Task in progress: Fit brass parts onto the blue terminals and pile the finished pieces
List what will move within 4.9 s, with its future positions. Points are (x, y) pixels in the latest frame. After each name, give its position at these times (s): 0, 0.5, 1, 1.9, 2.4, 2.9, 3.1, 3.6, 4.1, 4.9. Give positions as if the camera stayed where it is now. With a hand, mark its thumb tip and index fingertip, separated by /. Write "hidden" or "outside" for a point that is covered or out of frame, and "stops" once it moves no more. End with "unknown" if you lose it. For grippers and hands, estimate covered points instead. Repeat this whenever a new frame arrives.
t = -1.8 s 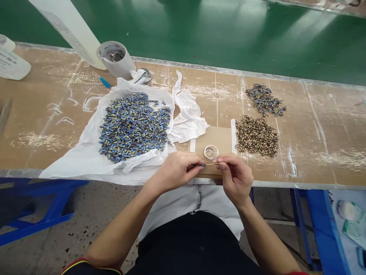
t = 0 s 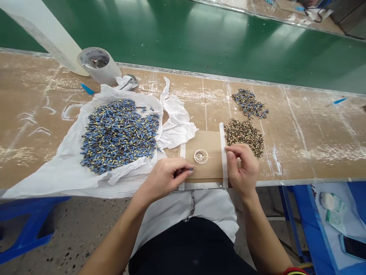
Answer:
small blue terminal: (192, 169) (192, 169) (192, 169) (194, 174) (194, 175) (193, 181) (192, 181) (195, 179) (201, 181) (209, 193)
small brass part: hidden (232, 153) (223, 165) (197, 173) (196, 175) (195, 179) (195, 180) (199, 178) (204, 180) (212, 191)
left hand: (190, 171)/(193, 172) (190, 170)/(191, 172) (189, 171)/(194, 170) (193, 175)/(193, 178) (193, 177)/(191, 180) (191, 181)/(189, 186) (191, 182)/(188, 188) (193, 181)/(192, 185) (200, 185)/(199, 192) (208, 198)/(205, 209)
right hand: (230, 154)/(226, 151) (235, 155)/(231, 153) (225, 167)/(225, 165) (200, 177)/(198, 171) (199, 178)/(197, 178) (197, 182)/(197, 187) (196, 183)/(198, 188) (202, 181)/(199, 180) (210, 184)/(205, 181) (212, 192)/(211, 202)

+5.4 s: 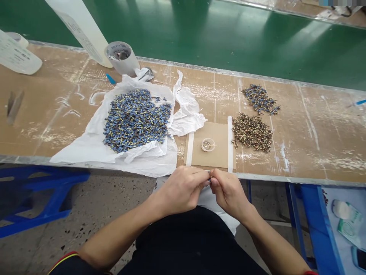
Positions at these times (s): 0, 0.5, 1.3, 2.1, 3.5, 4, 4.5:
small blue terminal: hidden hidden hidden hidden (138, 122) (173, 139) (185, 146)
left hand: (203, 181)/(200, 193) (208, 178)/(204, 188) (201, 181)/(197, 190) (210, 173)/(202, 190) (139, 121)/(135, 123) (172, 136)/(167, 138) (186, 146)/(182, 148)
right hand: (211, 180)/(215, 190) (212, 174)/(213, 187) (210, 177)/(214, 190) (217, 166)/(212, 180) (294, 132)/(292, 133) (289, 132)/(285, 133) (293, 131)/(289, 134)

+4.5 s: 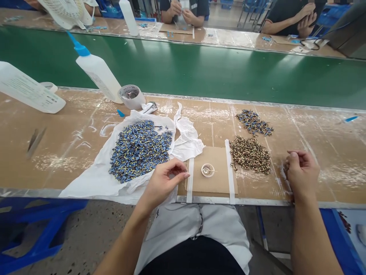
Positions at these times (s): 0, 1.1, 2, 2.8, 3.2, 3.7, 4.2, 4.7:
thin wooden toothpick: (210, 171) hidden (213, 176) (209, 178) (208, 178) (205, 178) (200, 178) (199, 177)
small blue terminal: (188, 173) (190, 177) (201, 182) stops
left hand: (188, 173)/(185, 175) (189, 177)/(190, 176) (200, 184)/(199, 185) (200, 184)/(198, 186) (200, 184)/(199, 186) (199, 184)/(200, 186) (198, 184)/(197, 188) (199, 184)/(196, 188)
right hand: (291, 152)/(289, 154) (207, 170)/(205, 170) (223, 175)/(221, 175) (217, 178)/(214, 177) (217, 179)/(214, 177) (212, 180)/(211, 178) (206, 181)/(203, 182) (207, 181)/(204, 181)

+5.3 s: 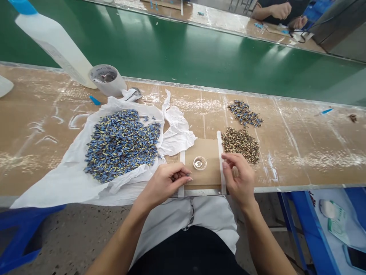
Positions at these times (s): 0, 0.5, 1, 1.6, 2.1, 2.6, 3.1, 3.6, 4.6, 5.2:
small blue terminal: (190, 176) (189, 177) (189, 176) (192, 180) (192, 181) (191, 188) (193, 187) (196, 186) (194, 187) (192, 187)
small brass part: hidden (225, 161) (233, 162) (196, 180) (194, 181) (193, 187) (195, 186) (198, 185) (196, 185) (194, 184)
left hand: (190, 179)/(188, 178) (189, 178)/(188, 176) (187, 178)/(190, 176) (190, 183)/(193, 185) (191, 184)/(192, 187) (190, 189)/(189, 194) (191, 189)/(191, 192) (194, 188)/(194, 191) (193, 188)/(191, 191) (190, 188)/(189, 192)
right hand: (226, 164)/(222, 158) (227, 163)/(227, 162) (235, 165)/(233, 164) (200, 183)/(197, 182) (197, 184)/(195, 183) (196, 190)/(196, 194) (197, 189)/(197, 190) (200, 186)/(200, 186) (198, 188)/(199, 190) (196, 187)/(197, 190)

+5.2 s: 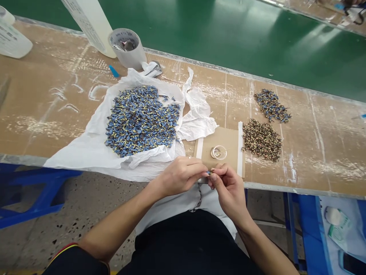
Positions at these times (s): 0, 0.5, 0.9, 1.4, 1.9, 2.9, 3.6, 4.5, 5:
small blue terminal: (209, 173) (211, 174) (214, 180) (215, 186) (214, 190) (218, 184) (219, 185) (217, 182) (216, 191)
small brass part: (212, 170) (214, 174) (217, 180) (218, 185) (216, 190) (223, 186) (223, 185) (221, 185) (219, 192)
left hand: (208, 174)/(205, 177) (215, 181)/(212, 187) (226, 192)/(221, 201) (230, 201)/(220, 212) (222, 200)/(216, 214) (231, 199)/(230, 197) (228, 198)/(222, 199) (234, 199)/(222, 215) (231, 202)/(220, 217)
right hand: (214, 174)/(215, 177) (230, 176)/(219, 186) (232, 184)/(228, 200) (233, 194)/(229, 207) (228, 199)/(226, 211) (235, 199)/(240, 200) (234, 201)/(239, 198) (233, 197)/(231, 195) (230, 202)/(236, 210)

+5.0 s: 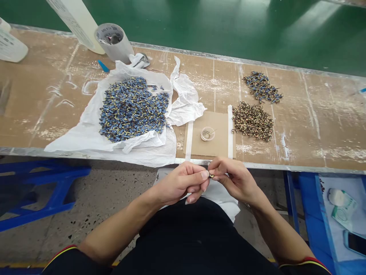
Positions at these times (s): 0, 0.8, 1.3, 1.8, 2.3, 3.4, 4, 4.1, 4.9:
small blue terminal: (209, 175) (205, 169) (205, 171) (207, 178) (212, 170) (276, 105) stops
small brass part: (212, 176) (208, 169) (208, 169) (209, 176) hidden (278, 107) stops
small blue terminal: hidden hidden hidden hidden hidden hidden (126, 111) (124, 108) (179, 132)
left hand: (212, 175)/(204, 190) (205, 173)/(198, 186) (202, 175)/(193, 187) (198, 179)/(197, 191) (214, 170)/(211, 178) (143, 125)/(142, 129) (127, 109)/(126, 110) (126, 108)/(128, 108) (178, 134)/(180, 134)
right hand: (213, 176)/(219, 183) (218, 170)/(211, 170) (210, 173)/(211, 176) (210, 180)/(214, 185) (219, 169)/(217, 169) (288, 113)/(287, 113) (287, 116)/(287, 116) stops

